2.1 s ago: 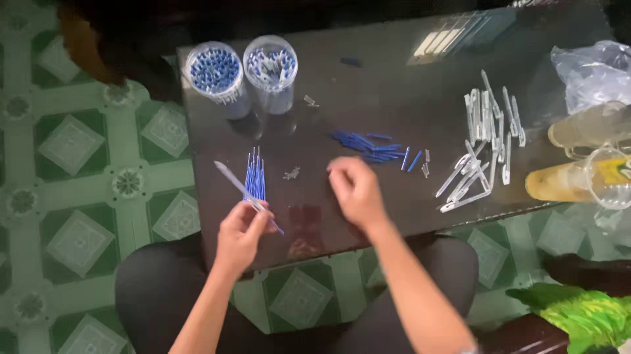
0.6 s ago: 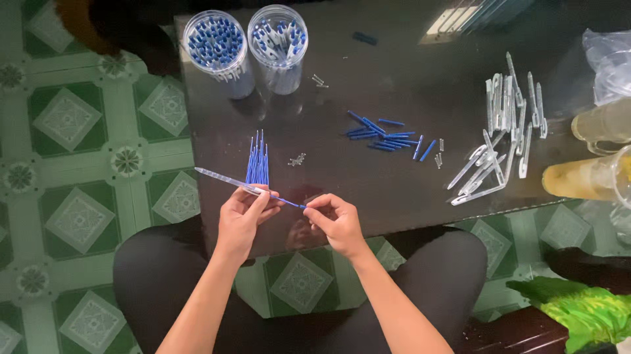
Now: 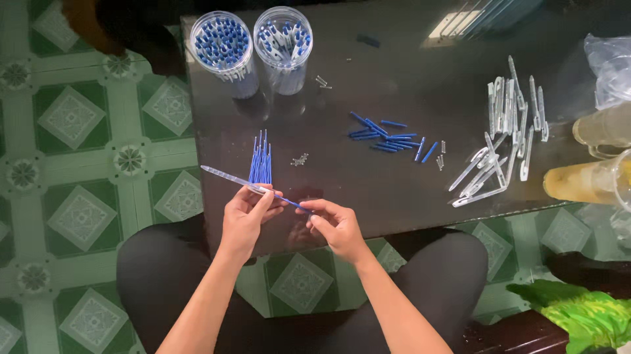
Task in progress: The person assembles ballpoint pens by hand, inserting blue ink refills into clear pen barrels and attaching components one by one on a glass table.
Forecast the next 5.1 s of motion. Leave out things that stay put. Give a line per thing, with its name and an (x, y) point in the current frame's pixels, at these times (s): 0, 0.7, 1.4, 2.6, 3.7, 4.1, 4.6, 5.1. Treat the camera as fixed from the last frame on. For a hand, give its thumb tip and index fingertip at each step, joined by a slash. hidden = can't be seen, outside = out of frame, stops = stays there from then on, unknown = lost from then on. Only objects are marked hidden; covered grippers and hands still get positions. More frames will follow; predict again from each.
clear pen barrel with refill: (237, 180) (243, 182) (261, 189) (240, 17) hidden hidden hidden hidden
left hand: (270, 193)/(271, 187) (278, 195)/(278, 191) (291, 207)/(289, 202) (254, 18)/(263, 20) (246, 174)/(244, 170) (251, 169)/(246, 168) (244, 163)/(245, 160) (253, 169)/(250, 153)
right hand: (310, 217)/(301, 202) (310, 212)/(305, 206) (304, 212)/(299, 217) (310, 210)/(304, 212) (334, 190)/(331, 192) (329, 191)/(326, 195) (374, 161)/(369, 158) (341, 136)/(345, 123)

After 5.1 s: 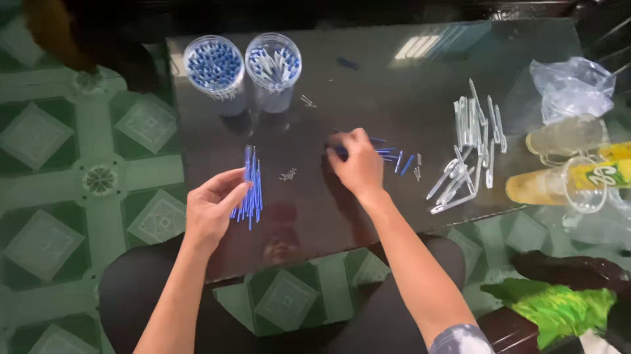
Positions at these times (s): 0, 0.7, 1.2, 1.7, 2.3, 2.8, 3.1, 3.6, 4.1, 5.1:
blue ink refill: (246, 177) (228, 176) (235, 196) (232, 206) (238, 205) (247, 211) (265, 220) (288, 217) (294, 220) (312, 230)
clear pen barrel: hidden (467, 124) (411, 150) (305, 184) (307, 168) (317, 166) (340, 189) (336, 207) (332, 210) (338, 199)
small metal spring: hidden hidden hidden hidden hidden (299, 169) (318, 189) (313, 211) (311, 215) hidden
left hand: (247, 188)/(244, 171) (230, 178)/(235, 178) (236, 196)/(239, 191) (228, 204)/(233, 197) (235, 206)/(243, 198) (243, 207)/(249, 200) (263, 213)/(268, 206) (283, 222)/(291, 219) (285, 224)/(294, 221) (304, 241)/(307, 233)
right hand: (329, 154)/(332, 142) (460, 130)/(464, 132) (442, 143)/(420, 164) (291, 189)/(290, 187) (299, 173)/(296, 167) (303, 166)/(304, 165) (320, 195)/(319, 192) (319, 216)/(318, 209) (315, 220)/(313, 213) (344, 193)/(338, 186)

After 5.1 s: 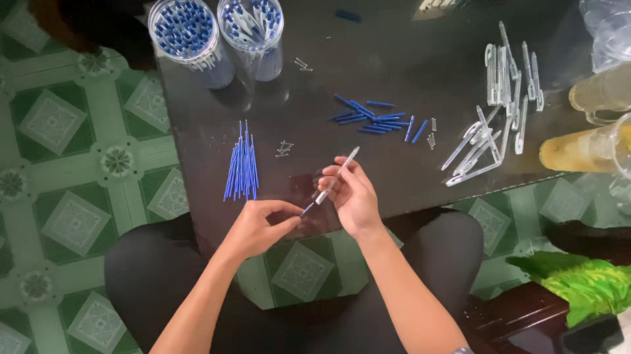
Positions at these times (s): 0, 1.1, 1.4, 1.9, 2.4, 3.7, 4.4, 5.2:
blue ink refill: (307, 209) (247, 185) (240, 174) (260, 182) (261, 181) hidden hidden hidden
clear pen barrel: (337, 175) (210, 154) (184, 152) (211, 158) (210, 160) (257, 178) (262, 177) (263, 180)
blue pen plunger: hidden (346, 104) (334, 97) (302, 197) (295, 191) (298, 197) stops
left hand: (298, 223)/(302, 214) (245, 180)/(242, 169) (226, 168)/(225, 159) (248, 174)/(248, 167) (246, 173)/(245, 167) (290, 197)/(288, 188) (281, 187)/(281, 184) (260, 177)/(264, 171)
right hand: (343, 168)/(337, 161) (340, 109)/(343, 98) (320, 95)/(324, 93) (311, 190)/(310, 187) (304, 196)/(306, 190) (295, 201)/(297, 195) (293, 204)/(291, 204) (296, 198)/(291, 203)

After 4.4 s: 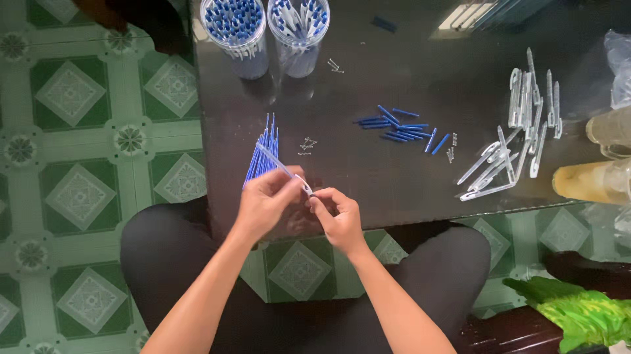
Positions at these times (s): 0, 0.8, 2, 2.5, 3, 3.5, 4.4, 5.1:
blue ink refill: hidden hidden (244, 172) (249, 158) (243, 147) (250, 161) (324, 202) (321, 203)
clear pen barrel: (506, 154) (506, 154) (506, 154) (509, 148) (512, 142) (333, 154) (367, 188) (365, 193)
small metal spring: hidden hidden hidden hidden hidden (311, 141) (336, 184) (334, 187)
left hand: (301, 181)/(302, 178) (282, 169)/(286, 163) (248, 164)/(242, 155) (250, 163)/(248, 159) (243, 160)/(244, 155) (249, 168)/(256, 159) (315, 211)/(322, 208) (314, 213)/(319, 210)
right hand: (310, 199)/(308, 199) (314, 194)/(308, 198) (315, 15)/(307, 2) (501, 120)/(507, 117) (507, 139)/(510, 141) (322, 156)/(318, 144) (344, 180)/(341, 175) (343, 182)/(340, 179)

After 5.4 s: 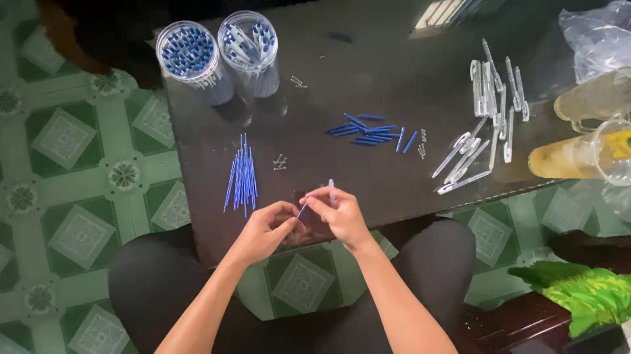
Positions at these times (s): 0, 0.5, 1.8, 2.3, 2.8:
blue ink refill: (298, 215) (293, 228) (262, 196) (268, 155) (282, 151)
clear pen barrel: (333, 200) (335, 192) (219, 161) (203, 123) (231, 111)
blue pen plunger: hidden hidden (337, 129) (302, 173) (307, 167)
left hand: (295, 223)/(300, 217) (295, 226)/(302, 216) (264, 192)/(259, 181) (260, 149)/(256, 148) (274, 143)/(270, 141)
right hand: (307, 200)/(305, 196) (344, 178)/(336, 171) (329, 133)/(332, 128) (305, 174)/(302, 173) (310, 167)/(307, 167)

